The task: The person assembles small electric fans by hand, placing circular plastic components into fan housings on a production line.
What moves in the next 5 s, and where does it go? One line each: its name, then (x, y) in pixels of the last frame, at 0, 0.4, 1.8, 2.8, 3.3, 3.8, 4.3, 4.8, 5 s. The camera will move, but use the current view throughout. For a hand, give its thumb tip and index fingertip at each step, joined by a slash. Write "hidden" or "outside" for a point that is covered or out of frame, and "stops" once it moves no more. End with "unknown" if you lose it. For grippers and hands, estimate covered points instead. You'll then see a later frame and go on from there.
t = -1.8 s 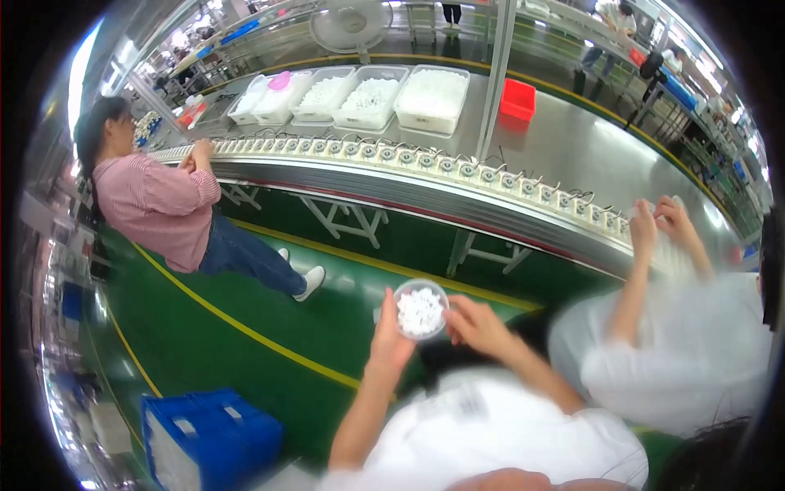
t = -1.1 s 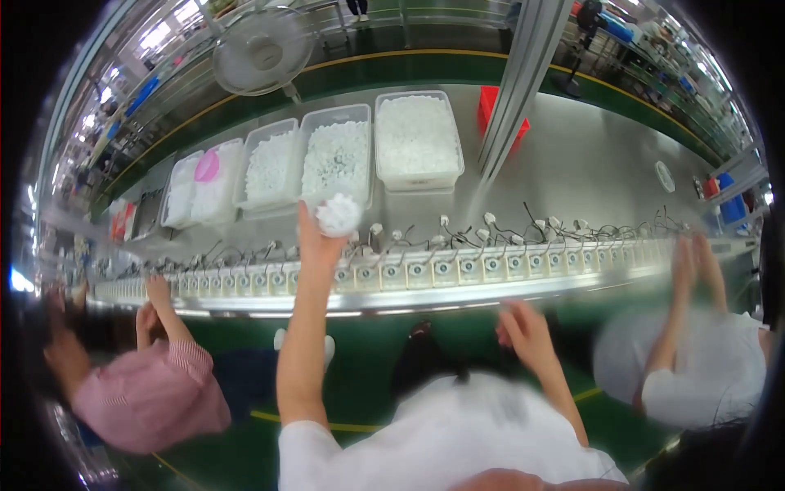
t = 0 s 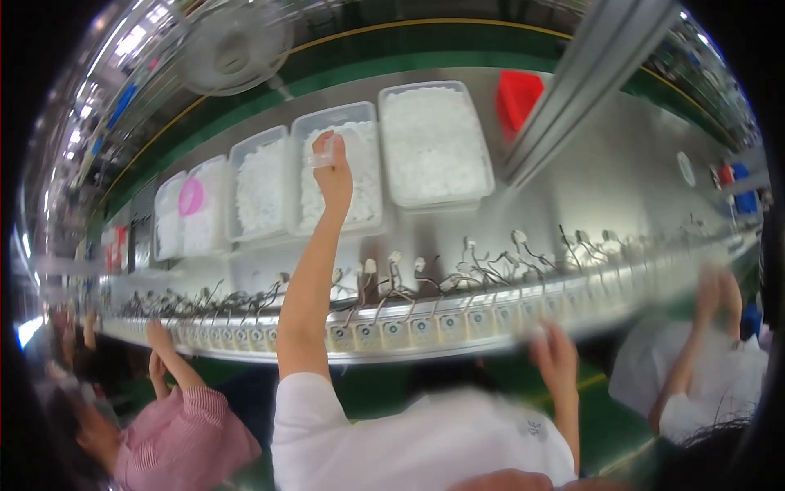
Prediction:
clear plastic cup with a tab: (325, 152) (411, 140) (436, 147) (506, 185) (521, 244) (520, 256) (549, 299) (573, 309) (572, 307)
small clear plastic cup: hidden hidden hidden hidden (176, 208) (179, 165) (329, 172) (336, 190) (346, 184)
left hand: (353, 144)/(340, 134) (426, 138)/(413, 127) (402, 125)/(427, 127) (166, 231)/(185, 236) (173, 203)/(178, 217) (174, 176)/(169, 168) (332, 179)/(340, 154) (333, 197)/(343, 179) (332, 191)/(342, 170)
right hand: (539, 337)/(540, 324) (503, 239)/(507, 225) (465, 131)/(453, 133) (529, 182)/(516, 177) (538, 237)/(532, 230) (544, 246)/(531, 238) (582, 288)/(561, 275) (601, 304)/(583, 293) (600, 301)/(581, 290)

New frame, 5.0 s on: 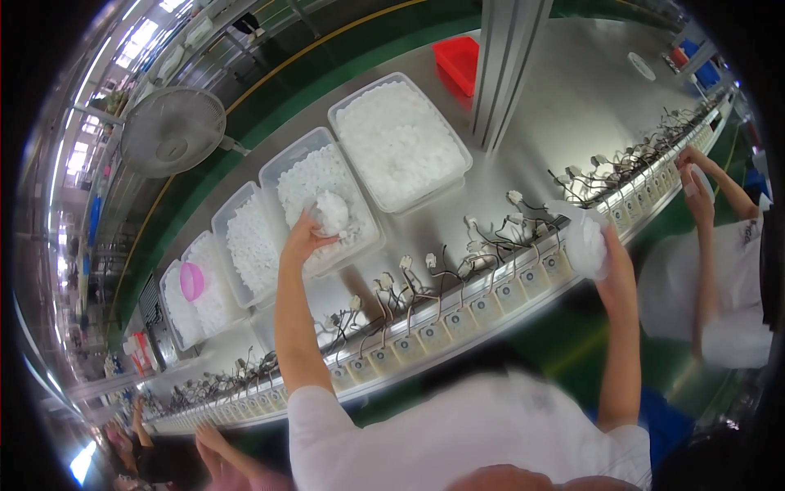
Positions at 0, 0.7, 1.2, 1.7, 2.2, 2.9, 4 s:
clear plastic cup with a tab: (587, 244) (593, 265) (597, 280) (633, 324) (608, 349) (613, 389) (686, 380)
small clear plastic cup: (330, 214) (318, 207) (454, 189) (526, 122) (518, 119) (547, 130) (547, 130)
left hand: (319, 225)/(321, 202) (293, 196)/(316, 194) (437, 158)/(451, 171) (518, 117)/(516, 114) (512, 105)/(514, 113) (592, 330)/(606, 321) (700, 364)/(694, 370)

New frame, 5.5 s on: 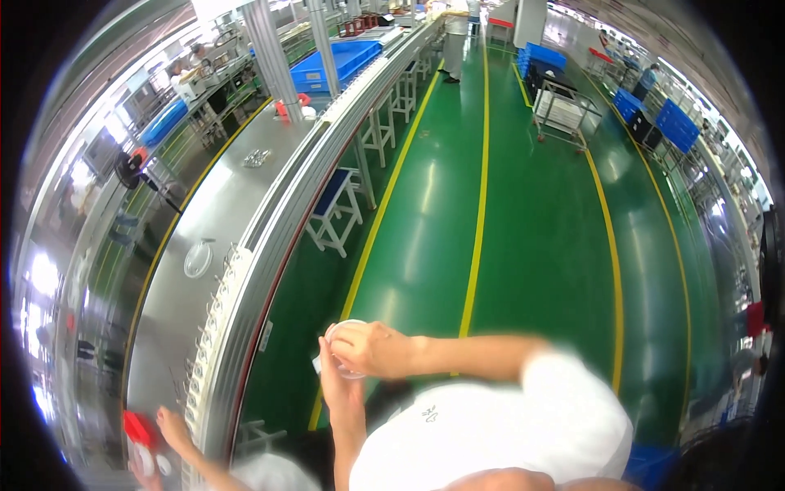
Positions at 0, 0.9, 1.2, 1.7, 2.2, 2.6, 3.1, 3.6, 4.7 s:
clear plastic cup with a tab: (347, 347) (247, 306) (228, 314) (205, 324) (211, 320) (215, 317) (221, 314) (225, 307) (208, 314)
left hand: (320, 338)/(337, 327) (225, 318)/(233, 303) (207, 324)/(215, 310) (183, 332)/(192, 321) unknown
right hand: (345, 359)/(342, 349) (236, 318)/(229, 313) (228, 290)/(222, 289) (260, 261)/(257, 258) (259, 262)/(257, 259) (258, 262)/(255, 260) (258, 262)/(257, 261) (232, 275)/(227, 271) (251, 275)/(249, 272)

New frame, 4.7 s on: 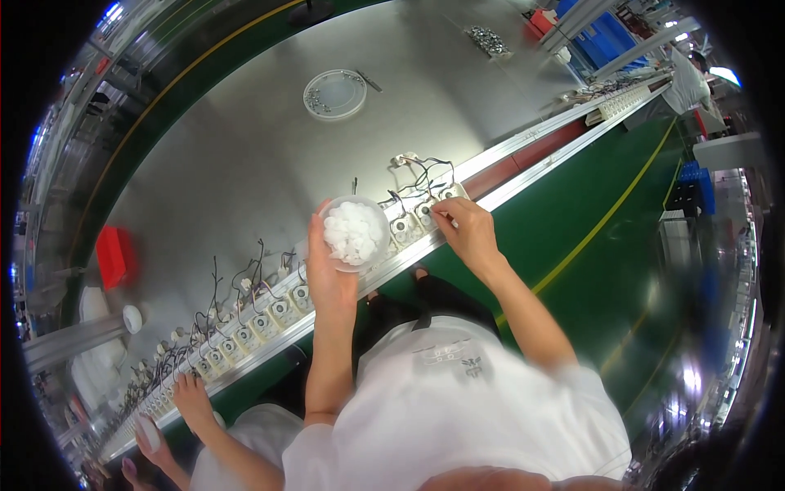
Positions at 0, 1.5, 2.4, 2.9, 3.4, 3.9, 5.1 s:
clear plastic cup with a tab: (353, 233) (348, 233) (423, 112) (463, 108) (458, 138) (383, 221) (370, 204)
crumpled white cloth: (563, 54) (563, 54) (563, 54) (559, 62) (487, 65) (398, 60) (416, 70)
left hand: (313, 217)/(332, 200) (307, 216)/(329, 200) (399, 81)/(396, 83) (441, 79)/(429, 83) (428, 129)/(423, 116) (339, 235)/(334, 207) (343, 181)/(363, 172)
right hand: (441, 214)/(440, 208) (436, 215)/(436, 213) (574, 62)/(579, 56) (558, 67)/(561, 59) (495, 69)/(488, 69) (411, 77)/(411, 65) (397, 206)/(400, 196)

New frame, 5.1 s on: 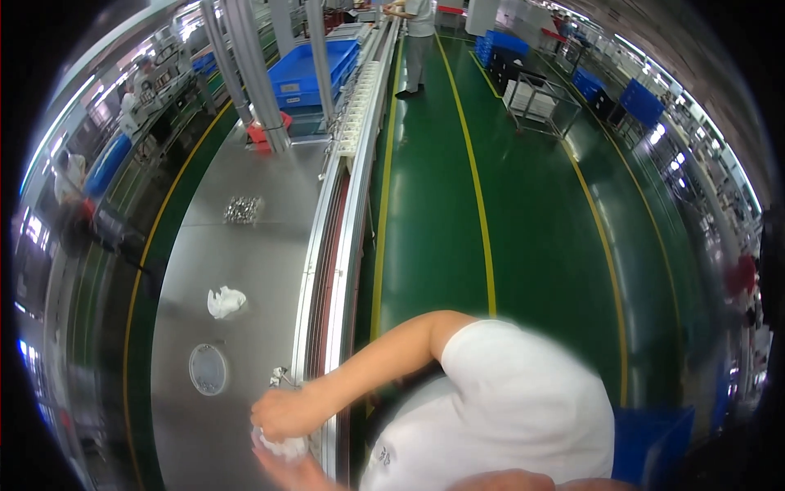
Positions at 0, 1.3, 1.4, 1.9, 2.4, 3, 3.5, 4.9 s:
clear plastic cup with a tab: (281, 442) (282, 490) (284, 490) outside outside outside (331, 384) (464, 77)
left hand: (253, 449)/(259, 428) outside/(255, 483) outside/(257, 487) outside outside outside/(253, 488) (296, 377)/(310, 360) (455, 66)/(458, 70)
right hand: (285, 441)/(282, 433) (318, 391)/(311, 386) (317, 402)/(311, 398) (321, 429)/(317, 427) (321, 429)/(318, 428) (316, 429)/(315, 428) (419, 345)/(417, 333) (564, 202)/(568, 205)

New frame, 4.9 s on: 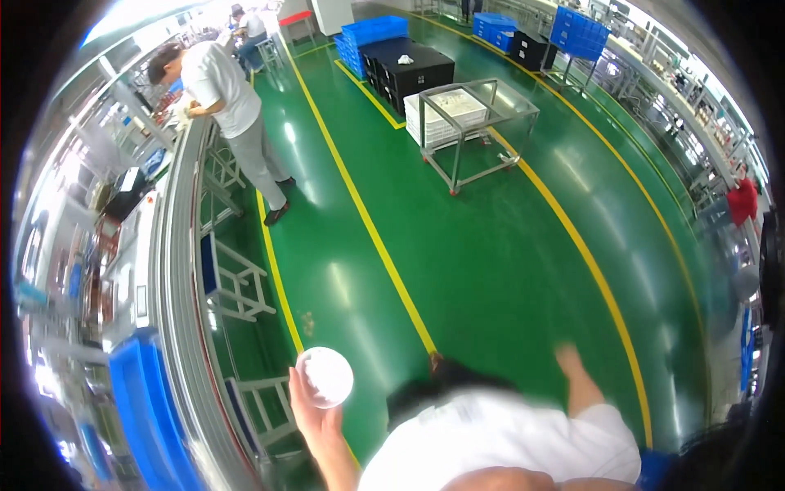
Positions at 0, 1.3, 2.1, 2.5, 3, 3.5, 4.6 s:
clear plastic cup with a tab: (324, 377) (323, 84) (324, 78) (313, 114) (373, 243) (443, 395) outside
crumpled white cloth: (405, 59) (405, 59) (378, 71) (333, 70) (280, 168) (311, 380) hidden
left hand: (290, 363)/(301, 348) (304, 80)/(310, 81) (307, 78)/(313, 80) (291, 119)/(294, 116) (365, 270)/(353, 266) (467, 420)/(450, 423) outside
right hand: (564, 356)/(570, 350) (405, 72)/(414, 68) (386, 73)/(383, 74) (340, 74)/(334, 76) (280, 184)/(279, 188) (293, 394)/(311, 387) unknown

